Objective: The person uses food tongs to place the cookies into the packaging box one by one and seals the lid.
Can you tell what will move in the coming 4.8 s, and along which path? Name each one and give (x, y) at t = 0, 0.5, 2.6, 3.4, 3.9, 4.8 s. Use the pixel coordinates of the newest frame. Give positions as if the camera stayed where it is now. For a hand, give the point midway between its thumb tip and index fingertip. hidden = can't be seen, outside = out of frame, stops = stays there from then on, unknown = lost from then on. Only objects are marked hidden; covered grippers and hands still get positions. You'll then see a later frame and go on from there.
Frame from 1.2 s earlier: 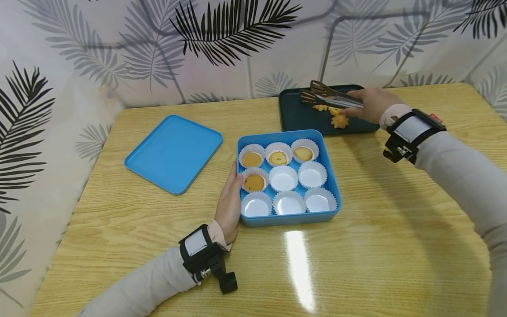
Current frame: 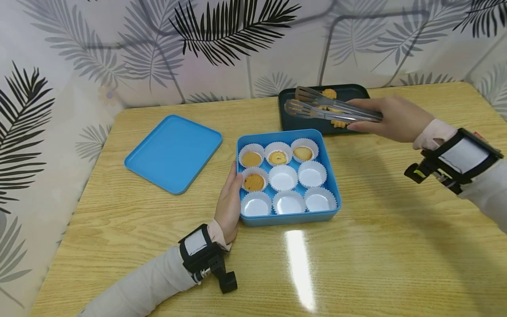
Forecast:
metal food tongs: (333, 107) (335, 126) (323, 170) (333, 146) (343, 115) (351, 99)
golden swirl cookie: (292, 106) (288, 125) (282, 178) stops
right hand: (342, 119) (344, 136) (332, 170) (343, 150) (352, 124) (352, 105)

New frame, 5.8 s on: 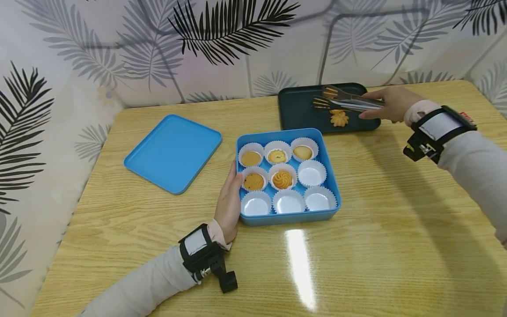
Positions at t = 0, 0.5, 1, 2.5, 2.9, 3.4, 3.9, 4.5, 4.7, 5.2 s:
metal food tongs: (349, 100) (349, 100) (354, 97) (354, 142) (356, 153) (350, 157) (348, 160) (348, 160) (351, 153) (361, 122)
golden flower-shaped cookie: (320, 103) (319, 101) (319, 96) (305, 149) (309, 163) (311, 167) (310, 171) (309, 177) stops
right hand: (351, 110) (351, 110) (359, 106) (361, 144) (360, 153) (355, 157) (353, 160) (354, 159) (355, 153) (368, 128)

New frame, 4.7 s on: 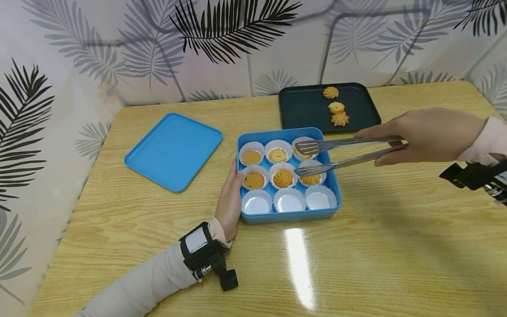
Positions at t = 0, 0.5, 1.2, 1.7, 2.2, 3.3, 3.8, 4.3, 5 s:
metal food tongs: (352, 152) (362, 121) (373, 110) (374, 115) (374, 116) (372, 115) (372, 105) (360, 108) (325, 142)
golden flower-shaped cookie: (340, 119) (340, 119) (340, 119) (340, 119) (340, 119) (339, 114) (334, 103) (317, 105) (276, 141)
right hand: (356, 152) (369, 128) (377, 116) (377, 121) (375, 124) (374, 124) (376, 115) (365, 120) (337, 149)

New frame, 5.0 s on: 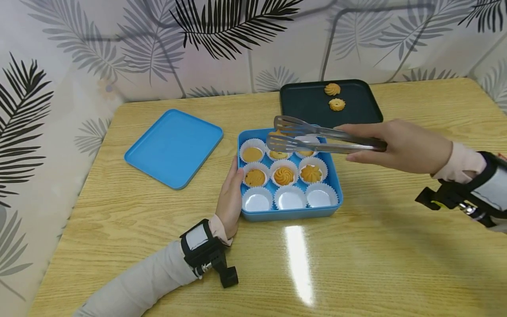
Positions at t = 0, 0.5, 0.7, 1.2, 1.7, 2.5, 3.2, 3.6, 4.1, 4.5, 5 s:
metal food tongs: (326, 139) (306, 177) (302, 186) (301, 192) (298, 193) (306, 190) (335, 139) (351, 114) (366, 105) stops
golden flower-shaped cookie: (277, 138) (257, 180) (257, 191) (258, 197) (256, 199) stops
right hand: (339, 146) (318, 177) (313, 184) (308, 188) (306, 188) (315, 187) (344, 143) (359, 123) (368, 113) stops

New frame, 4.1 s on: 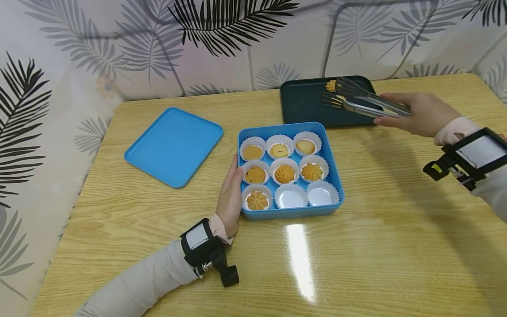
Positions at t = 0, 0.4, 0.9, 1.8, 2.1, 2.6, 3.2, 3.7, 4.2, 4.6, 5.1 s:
metal food tongs: (368, 101) (369, 101) (368, 102) (370, 99) (370, 98) (360, 112) (347, 156) (344, 182) (340, 190) stops
pale yellow ring cookie: (337, 101) (337, 101) (337, 101) (338, 93) (335, 91) (315, 107) (292, 155) (291, 187) (290, 195) (290, 196) (290, 200)
right hand: (369, 110) (370, 111) (369, 113) (372, 111) (373, 110) (366, 124) (355, 160) (350, 181) (346, 188) stops

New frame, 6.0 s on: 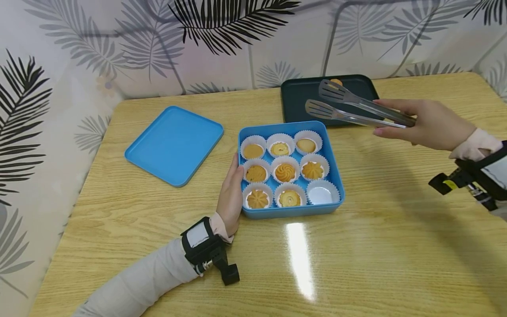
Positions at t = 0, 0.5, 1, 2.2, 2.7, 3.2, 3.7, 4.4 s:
metal food tongs: (361, 108) (369, 92) (367, 91) (361, 90) (365, 94) (366, 107) (371, 128) (380, 170)
golden ridged swirl cookie: (335, 85) (335, 85) (335, 85) (334, 85) (332, 88) (319, 101) (316, 123) (321, 174)
right hand: (366, 120) (370, 103) (370, 102) (362, 101) (364, 107) (370, 119) (378, 138) (385, 168)

